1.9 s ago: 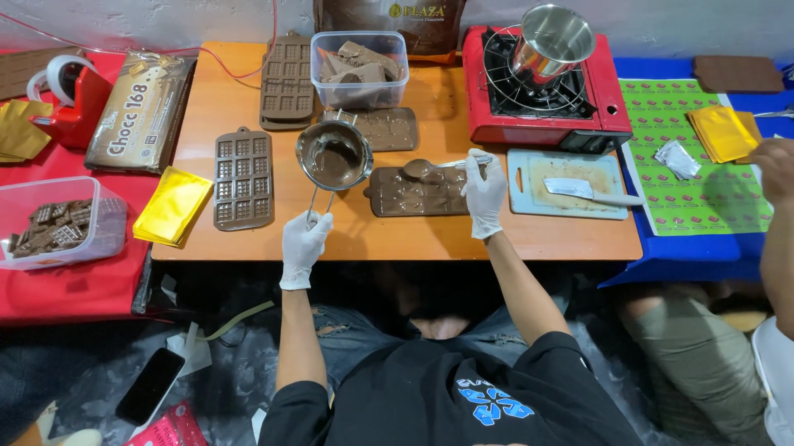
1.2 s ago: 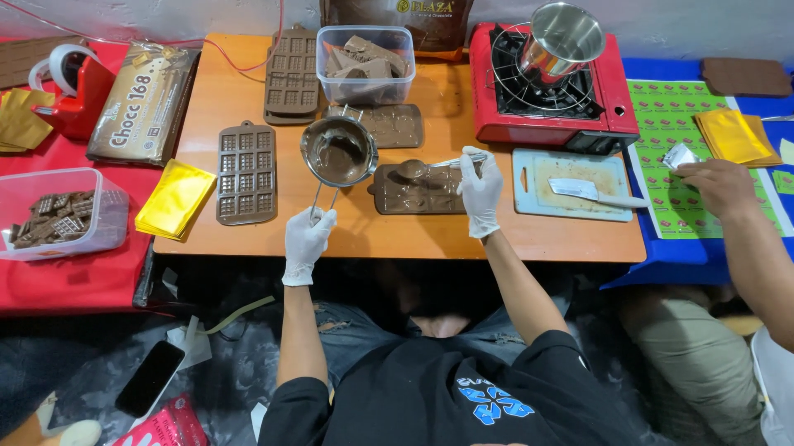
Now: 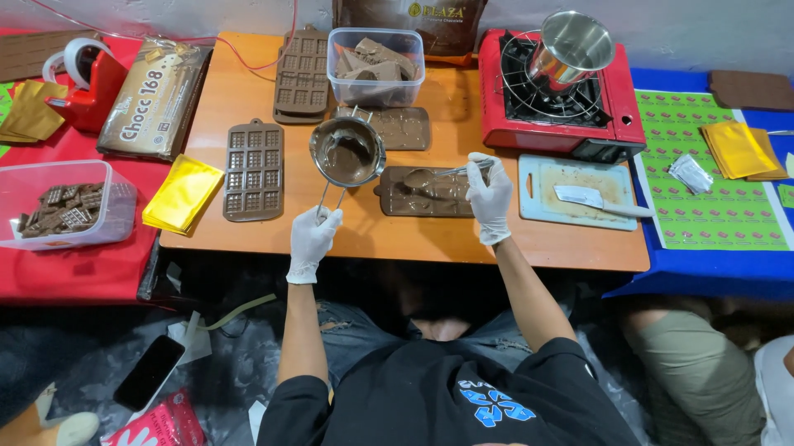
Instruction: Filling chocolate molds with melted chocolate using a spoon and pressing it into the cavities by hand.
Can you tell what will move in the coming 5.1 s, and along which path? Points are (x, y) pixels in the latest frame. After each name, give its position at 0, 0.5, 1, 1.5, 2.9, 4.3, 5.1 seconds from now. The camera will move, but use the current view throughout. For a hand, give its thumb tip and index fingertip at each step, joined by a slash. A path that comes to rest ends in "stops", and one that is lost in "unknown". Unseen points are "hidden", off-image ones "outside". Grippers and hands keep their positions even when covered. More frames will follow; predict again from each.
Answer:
chocolate-coated metal spoon: (444, 173) (438, 176) (445, 174) (448, 175) (438, 187) (451, 186) (467, 197)
right hand: (471, 165)/(471, 157) (459, 166)/(459, 159) (468, 164)/(468, 158) (472, 165)/(471, 158) (458, 183)/(459, 176) (479, 176)/(478, 172) (489, 189)/(491, 184)

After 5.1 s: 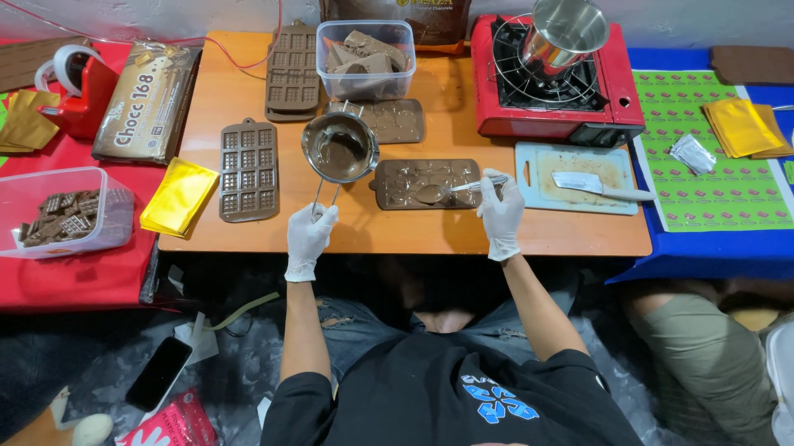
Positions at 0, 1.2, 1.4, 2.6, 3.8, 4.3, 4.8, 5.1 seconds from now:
chocolate-coated metal spoon: (462, 188) (466, 183) (467, 179) (463, 188) (488, 191) (484, 193) (487, 190) (490, 184)
right hand: (484, 179)/(485, 174) (490, 174)/(490, 169) (495, 170)/(492, 165) (487, 175)/(485, 170) (514, 183)/(512, 177) (508, 185)/(508, 179) (513, 187)/(513, 180) (520, 181)/(519, 175)

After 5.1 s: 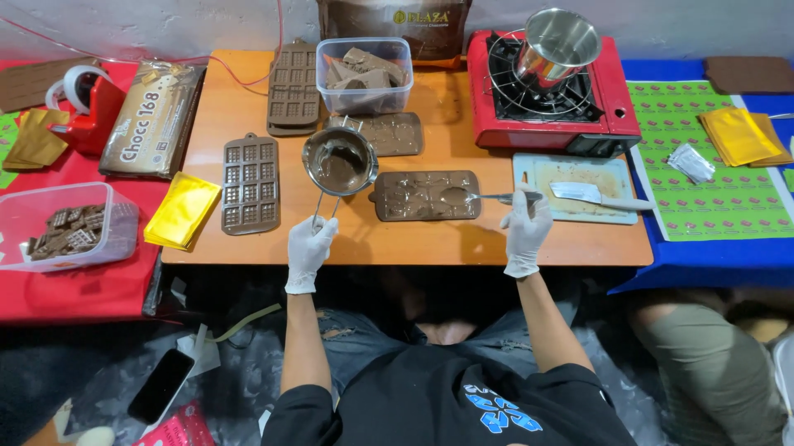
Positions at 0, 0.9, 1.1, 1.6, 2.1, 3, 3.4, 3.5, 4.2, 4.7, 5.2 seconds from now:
chocolate-coated metal spoon: (489, 196) (504, 189) (503, 195) (504, 203) (501, 199) (502, 189) (506, 188) (502, 189) (504, 173) stops
right hand: (518, 192)/(518, 187) (538, 179)/(539, 174) (535, 184)/(535, 180) (534, 187)/(532, 185) (529, 185)/(530, 180) (534, 182)/(530, 183) (540, 181)/(537, 178) (534, 182)/(532, 178) (535, 163)/(534, 162) stops

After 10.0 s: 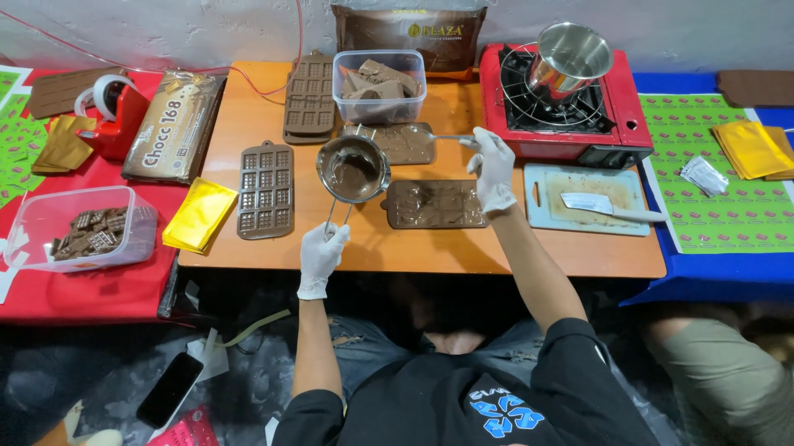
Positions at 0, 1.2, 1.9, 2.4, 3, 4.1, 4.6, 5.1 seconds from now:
small steel melting pot with wire handle: (352, 170) (352, 169) (352, 168) (421, 152) (493, 173) (585, 31) (580, 46) (577, 47)
chocolate-coated metal spoon: (444, 138) (417, 86) stops
left hand: (348, 228)/(345, 241) (347, 226)/(343, 240) (348, 226)/(346, 239) (407, 217)/(405, 230) (473, 242)/(466, 258) (345, 206)/(349, 217) stops
right hand: (477, 130)/(475, 128) (430, 86)/(433, 86) (449, 103)/(449, 105) (419, 205)/(412, 202) (456, 218)/(452, 222) (557, 60)/(547, 63) (554, 58)/(550, 69) (553, 62)/(548, 74)

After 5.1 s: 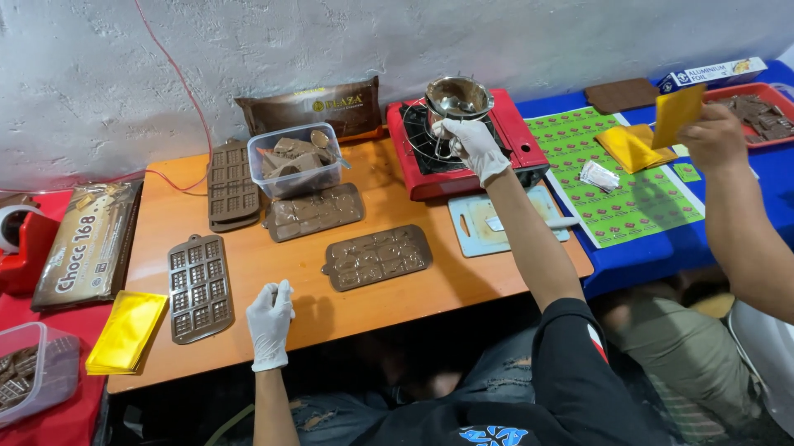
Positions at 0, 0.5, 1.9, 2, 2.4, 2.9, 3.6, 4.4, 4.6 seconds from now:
brown silicone mold with shaped cavities: (378, 258) (378, 258) (378, 258) (378, 258) (378, 258) (378, 262) (378, 262) (331, 261) (325, 260)
left hand: (287, 283)/(293, 294) (287, 284)/(294, 295) (298, 290)/(296, 285) (305, 292)/(299, 283) (318, 286)/(309, 274) (322, 280)/(314, 269) (325, 277)/(314, 265) (276, 277)/(265, 269) (272, 276)/(261, 267)
right hand: (441, 118)/(440, 128) (441, 122)/(445, 131) (435, 233)/(437, 235) (431, 239)/(432, 243) (427, 242)/(428, 241) (425, 244)/(425, 243) (421, 244)/(422, 243) (376, 239)/(378, 238) (371, 239)/(374, 237)

